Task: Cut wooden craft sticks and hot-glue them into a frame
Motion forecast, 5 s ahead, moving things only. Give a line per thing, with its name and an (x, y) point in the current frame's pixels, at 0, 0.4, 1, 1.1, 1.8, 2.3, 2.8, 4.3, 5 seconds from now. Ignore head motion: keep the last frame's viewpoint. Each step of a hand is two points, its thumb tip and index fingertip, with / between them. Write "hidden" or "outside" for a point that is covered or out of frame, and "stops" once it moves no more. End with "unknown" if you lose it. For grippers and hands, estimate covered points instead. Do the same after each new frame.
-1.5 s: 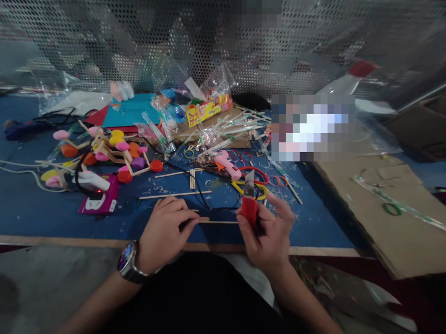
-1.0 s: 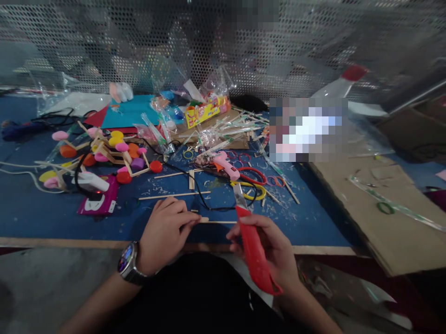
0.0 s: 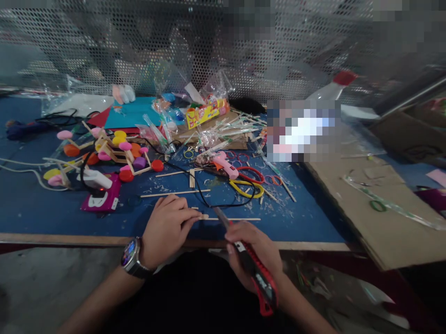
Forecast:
red utility knife: (252, 266) (236, 274) (226, 281) (222, 280) (225, 283) (217, 282) (213, 281) (215, 278) (227, 290)
short flat wooden stick piece: (202, 216) (202, 216) (202, 217) (202, 217) (202, 217) (202, 217) (203, 216) (197, 207) (197, 207)
left hand: (198, 216)/(201, 217) (196, 215)/(201, 216) (196, 216)/(201, 218) (196, 216)/(200, 218) (196, 217)/(199, 219) (195, 218)/(199, 220) (197, 217)/(201, 220) (196, 233)/(207, 214) (194, 234)/(208, 214)
right hand: (232, 242)/(228, 240) (218, 247)/(209, 251) (214, 254)/(202, 259) (212, 254)/(201, 258) (214, 258)/(203, 264) (209, 258)/(200, 265) (203, 257)/(200, 268) (205, 256)/(203, 269) (217, 262)/(211, 277)

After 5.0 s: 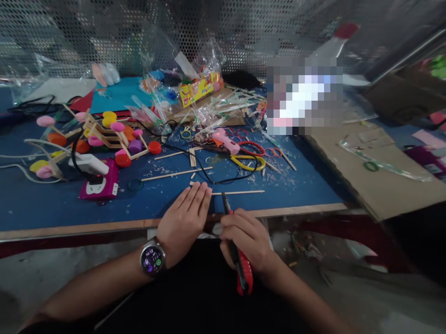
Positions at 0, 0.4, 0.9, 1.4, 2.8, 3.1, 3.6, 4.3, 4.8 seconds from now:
red utility knife: (239, 254) (230, 245) (225, 244) (225, 251) (222, 247) (224, 246) (223, 244) (217, 246) (242, 276)
right hand: (226, 232)/(221, 245) (218, 226)/(216, 238) (216, 224)/(213, 237) (212, 226)/(215, 243) (212, 223)/(213, 240) (213, 222)/(214, 240) (213, 221)/(214, 240) (210, 228)/(209, 243) (228, 249)/(225, 264)

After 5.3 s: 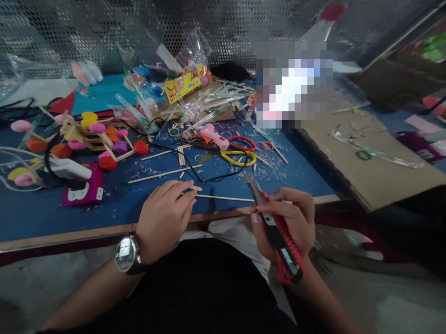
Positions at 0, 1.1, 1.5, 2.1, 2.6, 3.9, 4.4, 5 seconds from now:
red utility knife: (277, 234) (274, 140) (227, 129) (214, 165) stops
long thin wooden stick: (220, 198) (214, 187) (217, 160) (222, 117) (211, 152) (211, 153) (210, 162) (211, 163)
left hand: (193, 199)/(198, 193) (172, 188)/(178, 194) unknown
right hand: (258, 210)/(257, 210) (259, 157)/(261, 129) (233, 134)/(223, 132) (220, 158)/(216, 157) (214, 149)/(212, 153) (218, 150)/(213, 152) (214, 157)/(214, 163) (215, 157)/(215, 168)

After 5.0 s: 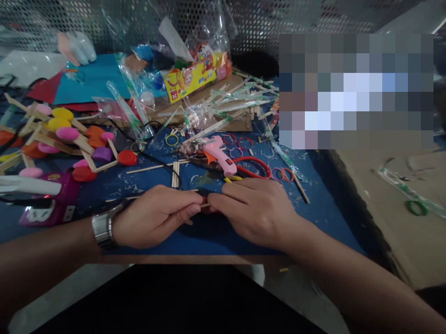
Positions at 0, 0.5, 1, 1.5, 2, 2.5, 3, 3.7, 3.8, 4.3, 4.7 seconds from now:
long thin wooden stick: (208, 205) (208, 208) (209, 208) (207, 200) (206, 199) (207, 197) (208, 202) (209, 203) (209, 203) (216, 197) (223, 177)
left hand: (200, 208)/(195, 221) (200, 209)/(190, 225) (202, 209)/(201, 223) (196, 203)/(198, 212) (197, 204)/(197, 213) (199, 202)/(198, 209) (205, 207)/(197, 213) (205, 207)/(201, 211) (204, 206)/(202, 211) (195, 197)/(201, 199) (193, 191)/(202, 191)
right hand: (215, 200)/(213, 206) (218, 202)/(214, 210) (217, 202)/(215, 210) (220, 196)/(213, 203) (221, 199)/(212, 203) (221, 195)/(213, 202) (214, 199)/(214, 206) (214, 202)/(212, 204) (216, 202)/(211, 204) (225, 198)/(212, 194) (238, 185)/(217, 176)

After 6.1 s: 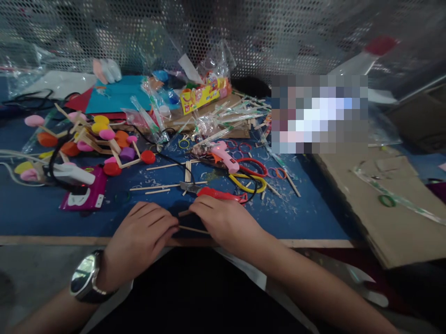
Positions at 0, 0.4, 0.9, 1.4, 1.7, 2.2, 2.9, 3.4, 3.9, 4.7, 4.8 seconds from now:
red utility knife: (215, 194) (215, 194) (215, 194) (215, 194) (215, 194) (215, 194) (215, 194) (215, 194) (215, 194) (270, 183) (270, 209)
long thin wooden stick: (195, 230) (197, 223) (196, 220) (197, 218) (196, 217) (197, 216) (196, 216) (197, 217) (204, 217) (215, 217) (214, 217)
short flat wooden stick piece: (187, 212) (193, 217) (194, 214) (192, 214) (192, 213) (192, 213) (192, 213) (193, 213) (200, 214) stops
left hand: (176, 225)/(179, 225) (182, 224)/(184, 225) (186, 219)/(188, 216) (183, 217)/(183, 215) (183, 217)/(184, 218) (184, 215)/(183, 219) (182, 213)/(183, 216) (184, 213)/(192, 210) (191, 212)/(192, 220) (193, 215)/(193, 217) (193, 215)/(193, 219)
right hand: (201, 216)/(189, 214) (207, 217)/(197, 217) (211, 220)/(204, 222) (206, 218)/(198, 221) (205, 217)/(199, 222) (205, 217)/(197, 219) (205, 218)/(195, 218) (208, 219)/(198, 221) (210, 208)/(201, 210) (261, 203)/(263, 175) (279, 214)/(277, 190)

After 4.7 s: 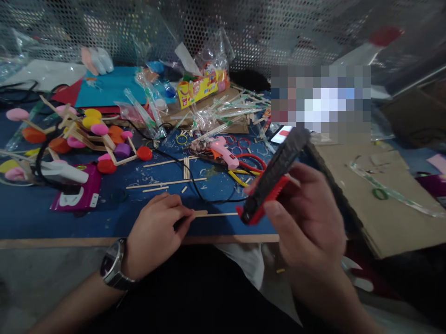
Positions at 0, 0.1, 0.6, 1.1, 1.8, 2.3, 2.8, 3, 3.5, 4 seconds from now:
red utility knife: (273, 179) (272, 206) (255, 270) (249, 273) (239, 279) (233, 283) (232, 283) (228, 281) stops
right hand: (265, 199)/(266, 171) (282, 210)/(281, 186) (231, 265)/(230, 240) (224, 239)/(224, 244) (216, 244)/(213, 248) (215, 246)/(211, 254) (216, 246)/(210, 254) (214, 247)/(208, 252) stops

